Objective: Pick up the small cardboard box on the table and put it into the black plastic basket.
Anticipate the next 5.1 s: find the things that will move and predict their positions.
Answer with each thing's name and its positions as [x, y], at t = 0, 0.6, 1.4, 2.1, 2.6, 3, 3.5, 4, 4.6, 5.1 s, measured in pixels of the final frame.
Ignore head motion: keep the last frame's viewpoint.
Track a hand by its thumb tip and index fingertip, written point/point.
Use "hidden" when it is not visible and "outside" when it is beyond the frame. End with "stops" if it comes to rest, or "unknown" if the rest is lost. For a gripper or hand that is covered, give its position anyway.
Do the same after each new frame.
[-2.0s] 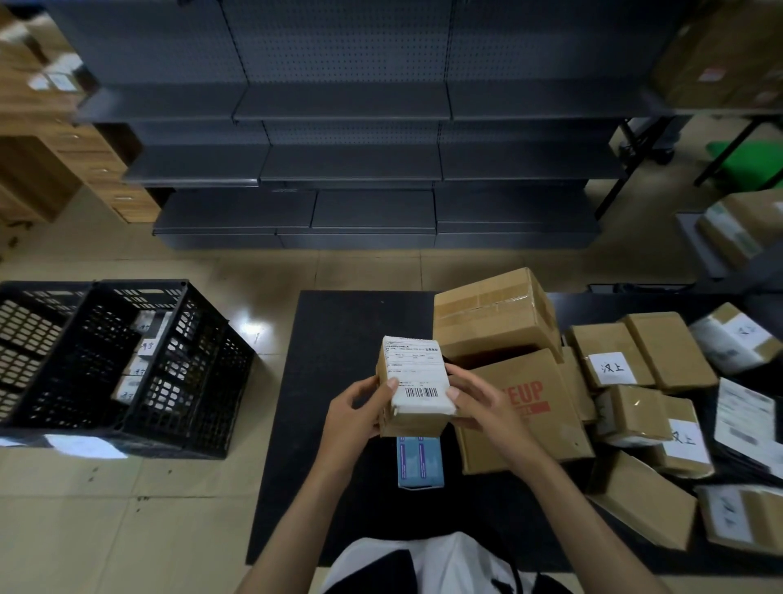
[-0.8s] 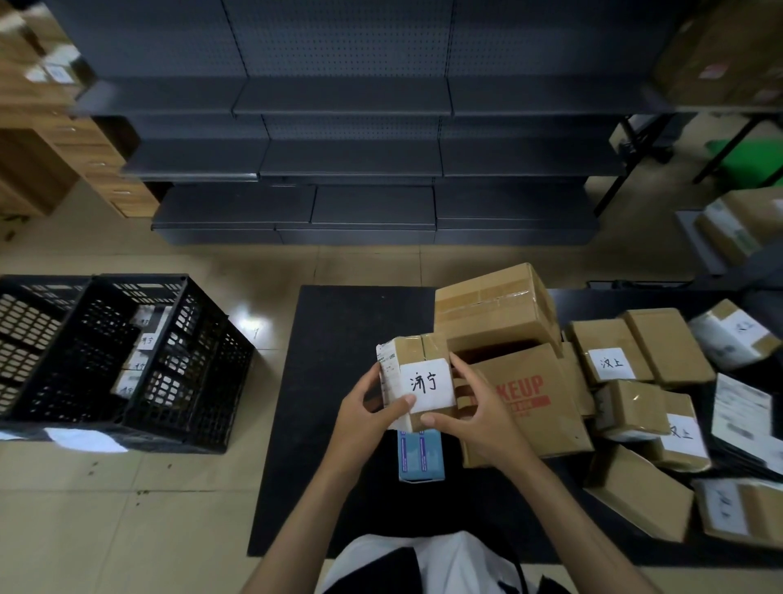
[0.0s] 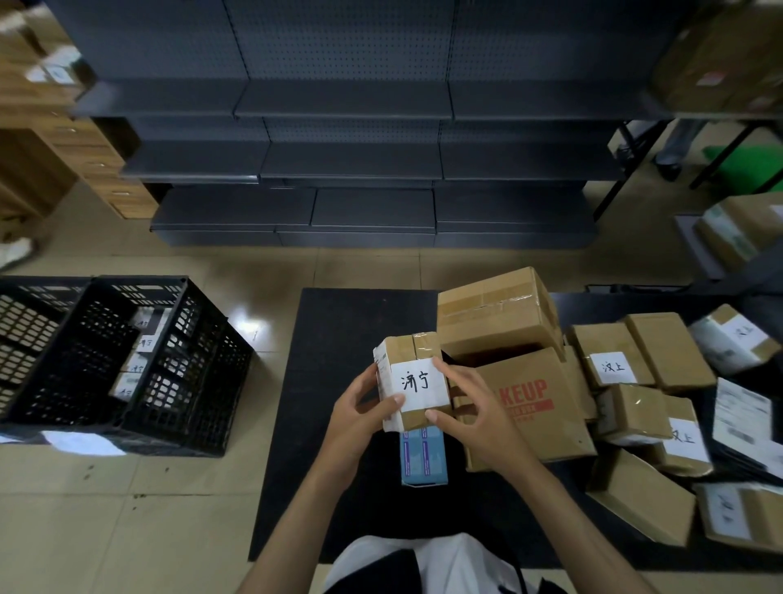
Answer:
small cardboard box with 济宁 label: [412, 381] [404, 380] [410, 428] [321, 567] outside outside outside outside [75, 379] [110, 399]
left hand: [402, 398]/[386, 364] [411, 402]/[375, 353] [385, 442]/[376, 401] outside/[287, 562] outside outside outside outside [55, 387]/[66, 377] [89, 400]/[106, 391]
right hand: [430, 411]/[437, 358] [419, 410]/[435, 356] [425, 462]/[440, 413] outside/[355, 537] outside/[153, 561] outside/[18, 561] outside/[20, 432] [28, 405]/[49, 392] [81, 390]/[96, 377] [112, 390]/[125, 383]

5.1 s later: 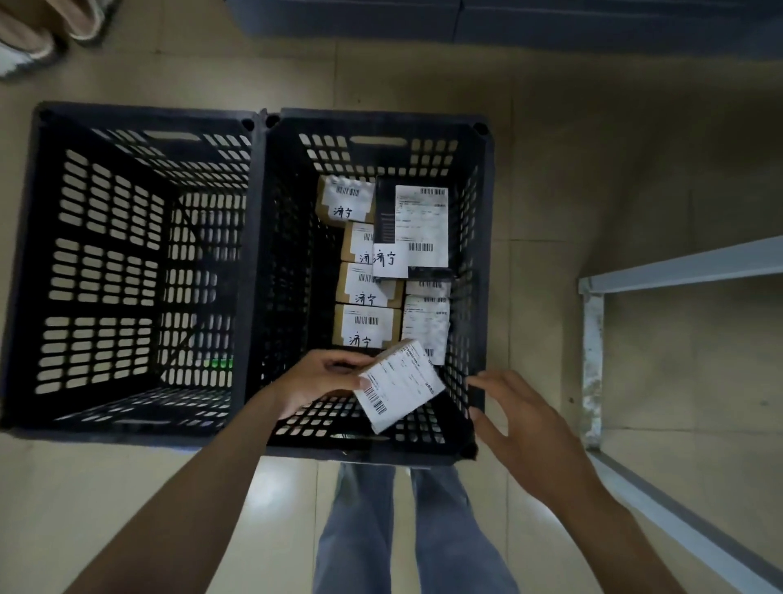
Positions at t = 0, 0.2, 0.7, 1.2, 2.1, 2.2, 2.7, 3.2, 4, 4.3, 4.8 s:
small cardboard box with 济宁 label: [398, 385] [402, 393] [404, 392] [406, 389] [412, 386] [409, 386] [406, 383] [403, 383] [414, 402] stops
left hand: [366, 389]/[373, 364] [376, 388]/[388, 367] [390, 391]/[399, 366] [404, 393]/[391, 361] [417, 396]/[383, 362] [404, 406]/[379, 358] [374, 405]/[378, 364] [371, 410]/[379, 367] [332, 517]/[338, 462] outside unknown
right hand: [476, 412]/[469, 381] [481, 406]/[472, 380] [480, 400]/[470, 375] [477, 402]/[468, 379] [474, 401]/[463, 384] [448, 410]/[434, 397] [378, 396]/[425, 382] [384, 407]/[420, 391] outside/[509, 542] outside unknown

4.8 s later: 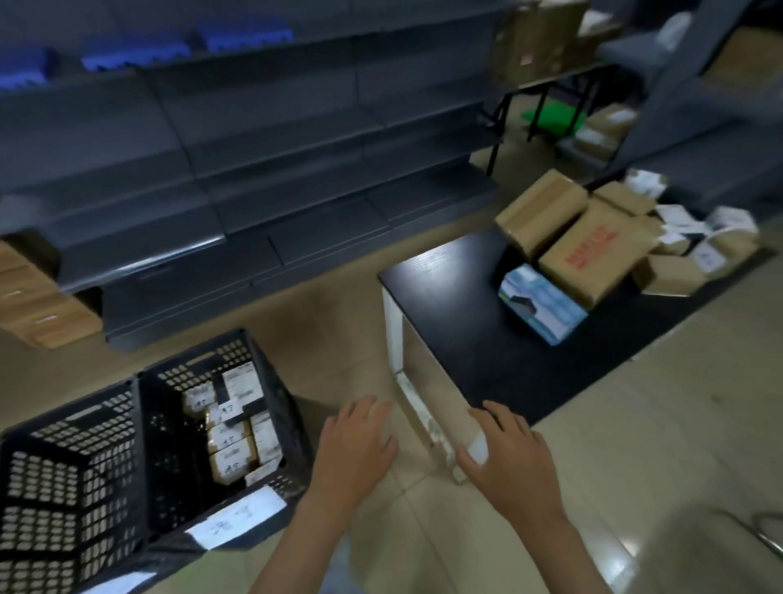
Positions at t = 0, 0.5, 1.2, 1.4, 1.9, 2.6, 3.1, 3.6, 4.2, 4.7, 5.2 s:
small cardboard box with 汶上 label and barcodes: [722, 251] [722, 251] [722, 251] [722, 251] [722, 251] [721, 240] [719, 205] [680, 205] [676, 199] [684, 189] [689, 201]
left hand: [391, 444]/[386, 422] [549, 362]/[543, 338] [687, 276]/[679, 261] [704, 259]/[697, 246] [701, 219]/[693, 212] [714, 221]/[700, 218] [737, 206]/[704, 193] [734, 192]/[674, 188] [699, 186]/[675, 185] [730, 178]/[693, 164] [703, 186]/[689, 181]
right hand: [460, 457]/[474, 425] [610, 392]/[624, 372] [745, 306]/[751, 296] [768, 277]/[768, 269] [748, 244]/[750, 235] [740, 241]/[738, 222] [751, 183]/[742, 168] [709, 176]/[691, 170] [704, 185]/[693, 174] [717, 179]/[692, 173] [724, 196]/[699, 169]

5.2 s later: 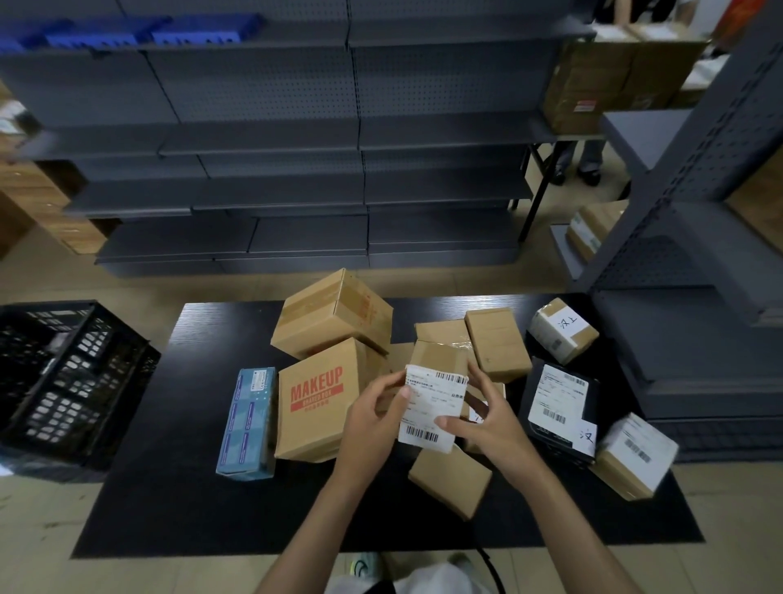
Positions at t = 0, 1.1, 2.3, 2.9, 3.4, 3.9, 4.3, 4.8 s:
small cardboard box with 汶上 label and barcodes: [434, 398] [437, 398] [436, 403] [434, 397] [428, 402] [417, 408] [412, 425] [353, 432]
left hand: [406, 391]/[407, 372] [406, 394]/[409, 373] [423, 397]/[401, 365] [413, 394]/[397, 373] [397, 400]/[387, 381] [383, 408]/[379, 387] [384, 431]/[380, 407] [327, 451]/[318, 425]
right hand: [438, 423]/[462, 360] [450, 423]/[466, 356] [458, 399]/[443, 381] [456, 394]/[443, 385] [452, 399]/[433, 395] [434, 408]/[428, 397] [419, 435]/[433, 402] [364, 427]/[371, 397]

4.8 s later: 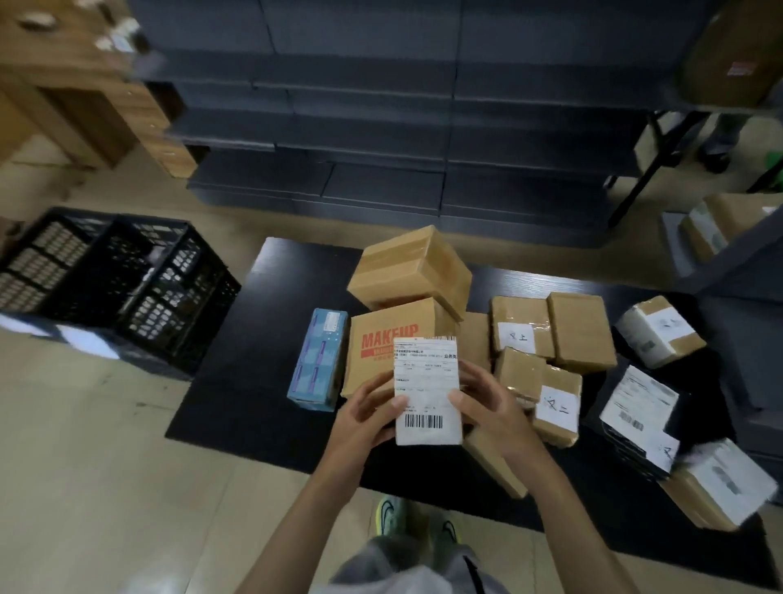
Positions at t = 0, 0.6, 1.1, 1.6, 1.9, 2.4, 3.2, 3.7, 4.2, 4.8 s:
small cardboard box with 汶上 label and barcodes: [427, 391] [139, 459] outside outside outside outside [47, 242] [116, 254] [125, 259] [127, 261]
left hand: [407, 404]/[397, 377] [115, 484]/[107, 468] outside outside outside outside [33, 239]/[40, 243] [103, 253]/[111, 254] [116, 270]/[122, 253] [95, 262]/[102, 245]
right hand: [447, 390]/[453, 361] [235, 418]/[243, 393] [60, 407]/[73, 388] outside outside outside [50, 242]/[68, 237] [80, 252]/[93, 231] [79, 252]/[91, 228] [67, 240]/[85, 228]

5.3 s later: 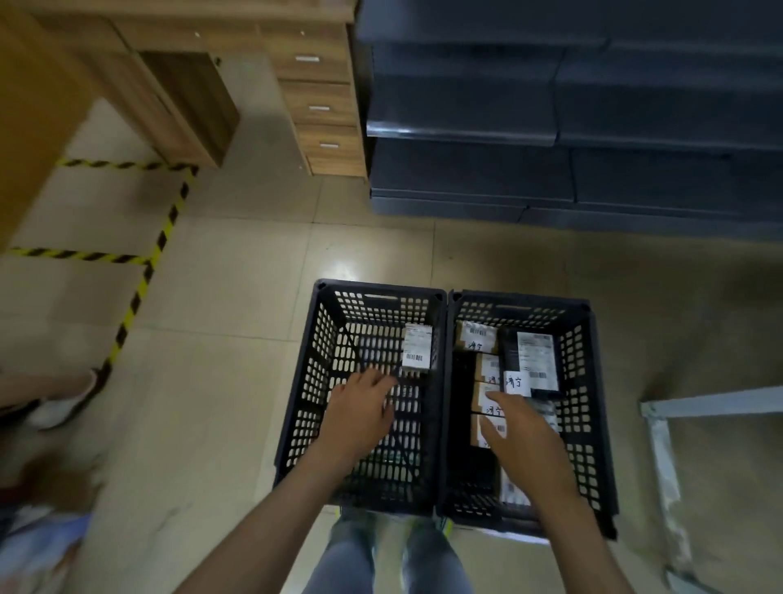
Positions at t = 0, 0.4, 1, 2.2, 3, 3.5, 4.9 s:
left hand: [391, 403]/[395, 378] [408, 498]/[416, 456] outside outside outside outside outside
right hand: [481, 420]/[486, 394] [523, 550]/[535, 517] outside outside outside outside outside

